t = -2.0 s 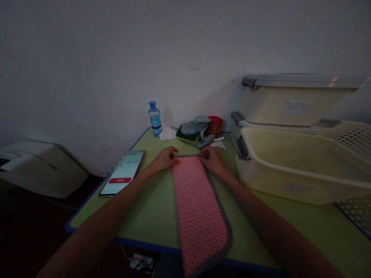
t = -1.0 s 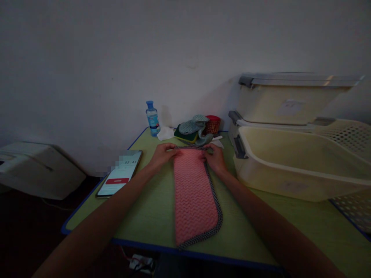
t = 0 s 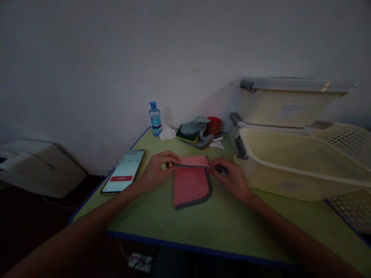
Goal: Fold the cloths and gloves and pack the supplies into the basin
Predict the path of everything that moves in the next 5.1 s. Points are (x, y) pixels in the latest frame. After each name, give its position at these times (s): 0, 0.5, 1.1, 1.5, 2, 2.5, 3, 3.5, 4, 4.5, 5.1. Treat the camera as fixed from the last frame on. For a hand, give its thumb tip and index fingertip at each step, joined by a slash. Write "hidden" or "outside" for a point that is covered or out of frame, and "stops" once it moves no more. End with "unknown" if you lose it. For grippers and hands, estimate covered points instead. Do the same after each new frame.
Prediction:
pink cloth with checkered trim: (192, 179) (191, 184) (191, 186) (190, 187) (190, 187) (190, 186) (189, 186) (193, 189) (193, 189) stops
left hand: (177, 164)/(182, 166) (178, 197)/(181, 199) (181, 206)/(185, 206) (185, 214)/(183, 210) (186, 220)/(183, 215) (185, 220)/(183, 218) (184, 220)/(181, 221) (202, 194)/(201, 185) (210, 204)/(204, 175) (210, 205)/(203, 180) (199, 205)/(196, 176)
right hand: (212, 168)/(209, 167) (213, 191)/(207, 192) (213, 192)/(206, 194) (212, 193)/(207, 194) (214, 194)/(209, 196) (215, 194)/(209, 196) (217, 199)/(207, 199) (219, 201)/(213, 204) (219, 201)/(219, 207) (195, 182)/(189, 168) (195, 189)/(193, 170)

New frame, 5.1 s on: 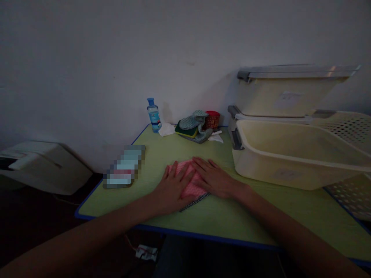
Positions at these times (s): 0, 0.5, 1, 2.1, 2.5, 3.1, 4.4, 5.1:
pink cloth with checkered trim: (189, 183) (190, 173) stops
left hand: (197, 196)/(194, 169) (190, 186)/(197, 163) (207, 180)/(206, 158) (202, 168)/(207, 166) (202, 167)/(208, 165) (203, 167)/(208, 165) (206, 173)/(207, 167) (208, 185)/(209, 167)
right hand: (193, 180)/(191, 163) (198, 177)/(197, 159) (205, 170)/(199, 162) (210, 183)/(205, 177) (205, 179)/(205, 179) (204, 182)/(201, 179) (205, 184)/(205, 185) (207, 181)/(210, 176)

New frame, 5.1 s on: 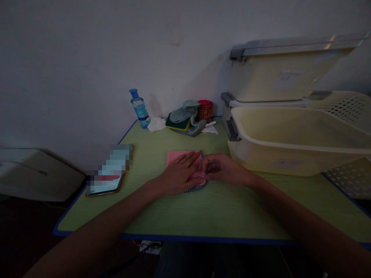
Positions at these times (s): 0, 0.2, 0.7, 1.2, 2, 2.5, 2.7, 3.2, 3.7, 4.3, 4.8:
pink cloth with checkered trim: (185, 171) (186, 171) (186, 172) (186, 171) (186, 171) (187, 171) (187, 171) (186, 170) (195, 160) stops
left hand: (204, 182)/(204, 161) (204, 181)/(204, 164) (206, 185)/(205, 161) (206, 185)/(205, 161) (204, 185)/(204, 159) (204, 187)/(196, 155) (196, 185)/(190, 157) (184, 185)/(180, 158) (194, 174)/(192, 149) (187, 168)/(188, 168) (189, 176)/(188, 174)
right hand: (202, 179)/(205, 172) (201, 176)/(206, 172) (203, 178)/(202, 178) (206, 181)/(204, 188) (188, 174)/(185, 153) (191, 174)/(188, 155) (190, 175)/(189, 155) (187, 182)/(190, 156) (197, 172)/(200, 150) (208, 180)/(203, 176) (210, 175)/(206, 178)

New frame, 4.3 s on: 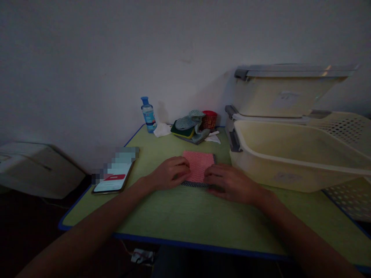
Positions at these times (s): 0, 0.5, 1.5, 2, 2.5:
left hand: (189, 174)/(190, 174) (190, 182)/(190, 180) (189, 181)/(191, 178) (192, 175)/(188, 174) (192, 163)/(185, 165)
right hand: (209, 188)/(204, 183) (211, 183)/(207, 186) (213, 179)/(209, 183) (209, 177)/(208, 180) (214, 165)/(214, 166)

